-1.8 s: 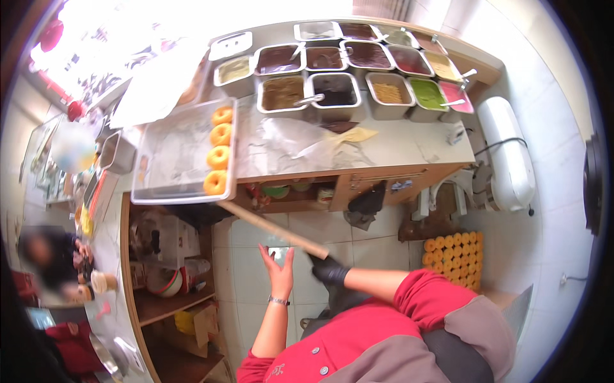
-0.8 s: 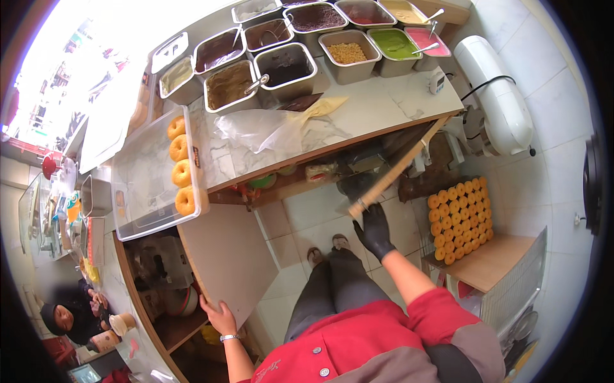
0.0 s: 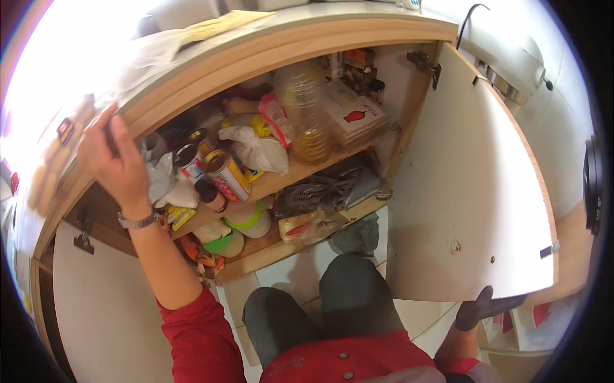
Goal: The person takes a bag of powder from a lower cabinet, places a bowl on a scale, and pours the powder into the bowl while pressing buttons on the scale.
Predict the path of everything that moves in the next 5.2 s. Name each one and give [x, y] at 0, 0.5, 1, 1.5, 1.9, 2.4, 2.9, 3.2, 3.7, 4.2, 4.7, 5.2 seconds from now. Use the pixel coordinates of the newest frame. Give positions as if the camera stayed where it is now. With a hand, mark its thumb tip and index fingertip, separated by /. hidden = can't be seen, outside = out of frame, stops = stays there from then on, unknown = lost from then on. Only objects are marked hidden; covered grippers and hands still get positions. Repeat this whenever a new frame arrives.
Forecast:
white and pink Wippy Cream box: hidden hidden hidden hidden hidden hidden hidden hidden [342, 72] [376, 120] [276, 219] [241, 313]
left hand: [120, 116]/[120, 104] [155, 128]/[124, 99] [145, 122]/[126, 99] [135, 124]/[117, 100] [135, 132]/[107, 120] [122, 152]/[92, 128] [121, 150]/[94, 124] [125, 141]/[99, 130] [135, 134]/[107, 120] [147, 132]/[116, 114] [255, 311]/[226, 262] [243, 328]/[221, 315]
right hand: [492, 281]/[513, 268] [476, 289]/[496, 292] [369, 230]/[368, 216] [378, 153]/[379, 144] [362, 110]/[357, 106] unknown

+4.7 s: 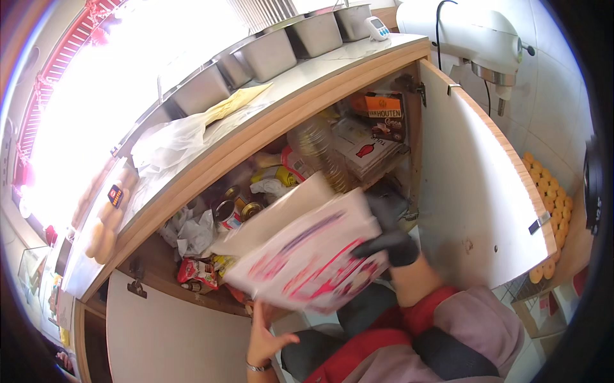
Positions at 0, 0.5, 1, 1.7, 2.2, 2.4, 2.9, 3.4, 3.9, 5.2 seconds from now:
wooden cabinet door with white inner face and hooks: [477, 182] [477, 182] [477, 182] [477, 182] [477, 182] [477, 182] [477, 182] [477, 154] [428, 181] hidden
white and pink Wippy Cream box: [302, 249] [288, 341] [298, 348] [292, 356] [261, 353] [223, 348] [184, 373] outside [199, 329] hidden
orange and brown Van Houten cocoa box: [386, 115] [386, 115] [379, 110] [363, 112] [363, 112] hidden hidden hidden hidden hidden
left hand: [298, 331]/[269, 294] [290, 354]/[269, 345] [299, 350]/[280, 343] [296, 370]/[280, 368] [267, 376]/[250, 363] [254, 374]/[242, 357] outside/[170, 382] outside [188, 371]/[205, 358] unknown
right hand: [355, 260]/[341, 216] [376, 155]/[388, 135] [388, 115]/[395, 91] [394, 142]/[401, 130] [261, 325]/[235, 301] [235, 332]/[211, 314] [210, 358]/[208, 334] [468, 158]/[479, 128] [397, 230]/[411, 208] unknown

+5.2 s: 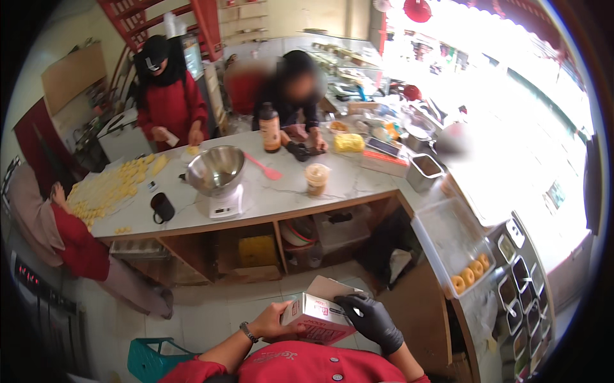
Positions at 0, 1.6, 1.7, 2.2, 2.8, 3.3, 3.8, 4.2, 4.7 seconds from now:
white and pink Wippy Cream box: [321, 314] [336, 238] [327, 228] [280, 216] [292, 212] [301, 216] [282, 195] [273, 169] [268, 168]
silver foil powder bag: hidden [339, 249] [329, 243] [289, 219] [308, 188] [316, 192] [324, 131] [336, 164] [298, 210]
left hand: [304, 330]/[302, 309] [316, 267]/[302, 249] [307, 258]/[295, 237] [262, 246]/[253, 222] [283, 243]/[270, 220] [290, 244]/[277, 221] [280, 211]/[264, 202] [276, 189]/[257, 185] [284, 204]/[286, 207]
right hand: [343, 310]/[339, 301] [350, 242]/[339, 238] [326, 240]/[316, 235] [300, 217]/[295, 211] [328, 177]/[327, 171] [327, 181]/[324, 177] [351, 114]/[351, 108] [345, 142]/[346, 140] [293, 190]/[290, 186]

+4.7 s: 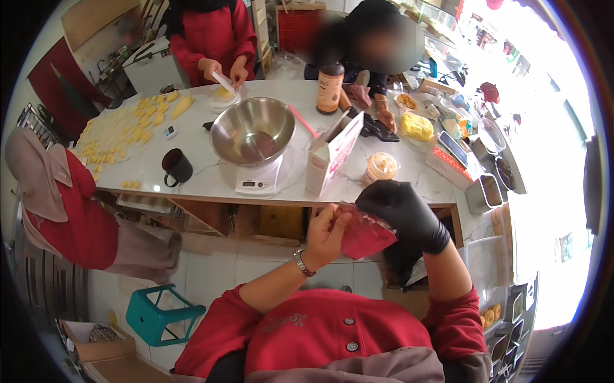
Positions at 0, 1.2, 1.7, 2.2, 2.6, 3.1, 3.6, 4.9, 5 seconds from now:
silver foil powder bag: [365, 233] [253, 109] [280, 120] [287, 94] [293, 93] [256, 116] stops
left hand: [347, 215]/[348, 216] [162, 156]/[168, 155] [187, 126]/[193, 127] [184, 133]/[190, 134] [188, 135]/[194, 135] [249, 139]/[251, 112] [253, 135]/[253, 128] [271, 145]/[248, 137] [270, 147]/[250, 137]
right hand: [370, 210]/[365, 199] [263, 107]/[278, 87] [282, 118]/[300, 103] [298, 102]/[313, 95] [297, 107]/[314, 95] [250, 118]/[262, 99] [243, 112]/[251, 95] [241, 113]/[248, 99] [240, 116]/[247, 98]

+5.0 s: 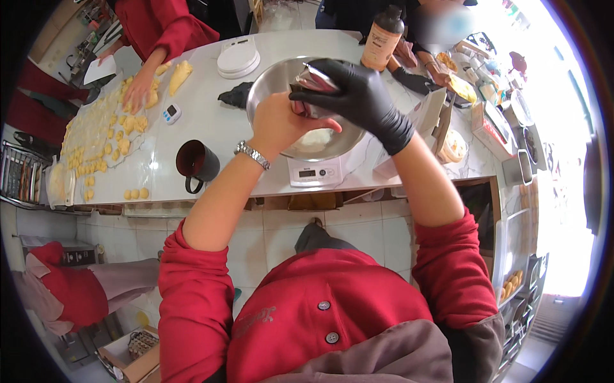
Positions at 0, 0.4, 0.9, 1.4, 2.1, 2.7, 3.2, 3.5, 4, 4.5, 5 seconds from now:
silver foil powder bag: [313, 91] [326, 91] [351, 105] [385, 80] [390, 79] [348, 112] [350, 101] [402, 61] [365, 93] [325, 90] [325, 104]
left hand: [336, 132]/[301, 119] [300, 112]/[302, 103] [250, 87]/[242, 69] [245, 90]/[247, 82] [244, 93]/[250, 88] [250, 90]/[253, 84] [247, 95]/[251, 89] [248, 99]/[253, 94] [247, 100]/[249, 92] [281, 110]/[284, 93] [285, 116]/[289, 105]
right hand: [304, 97]/[310, 68] [339, 90]/[351, 62] [372, 100]/[390, 93] [413, 97]/[416, 96] [399, 101]/[417, 96] [375, 109]/[392, 100] [381, 102]/[392, 99] [451, 80]/[457, 72] [391, 103]/[402, 98] [338, 94]/[353, 60] [341, 95]/[348, 67]

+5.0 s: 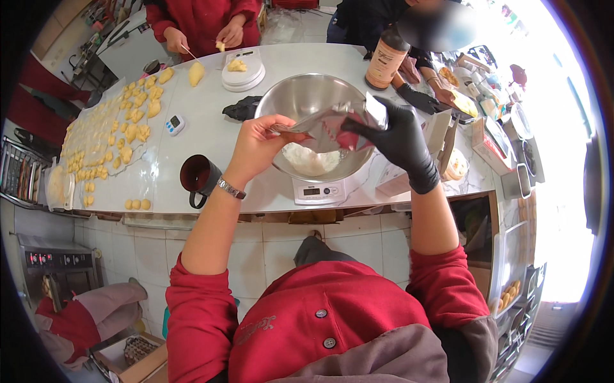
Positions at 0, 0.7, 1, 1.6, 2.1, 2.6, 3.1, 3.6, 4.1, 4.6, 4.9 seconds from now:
silver foil powder bag: [334, 124] [361, 113] [370, 107] [404, 88] [405, 89] [435, 77] [401, 90] [408, 85] [411, 89] stops
left hand: [292, 135]/[297, 124] [293, 126]/[270, 83] [276, 120]/[258, 92] [312, 253]/[306, 245] [320, 260]/[316, 246] [319, 260]/[315, 245] [319, 257]/[316, 238] [343, 228]/[323, 190] [342, 230]/[324, 191] [342, 226]/[323, 190] [342, 224]/[324, 191]
right hand: [350, 117]/[357, 88] [394, 113]/[399, 102] [399, 127]/[400, 117] [418, 122]/[426, 113] [434, 118]/[436, 113] [437, 140]/[468, 109] [435, 116]/[436, 112] [417, 144]/[436, 113] [416, 146]/[441, 118] [420, 147]/[441, 113] [423, 147]/[442, 115]

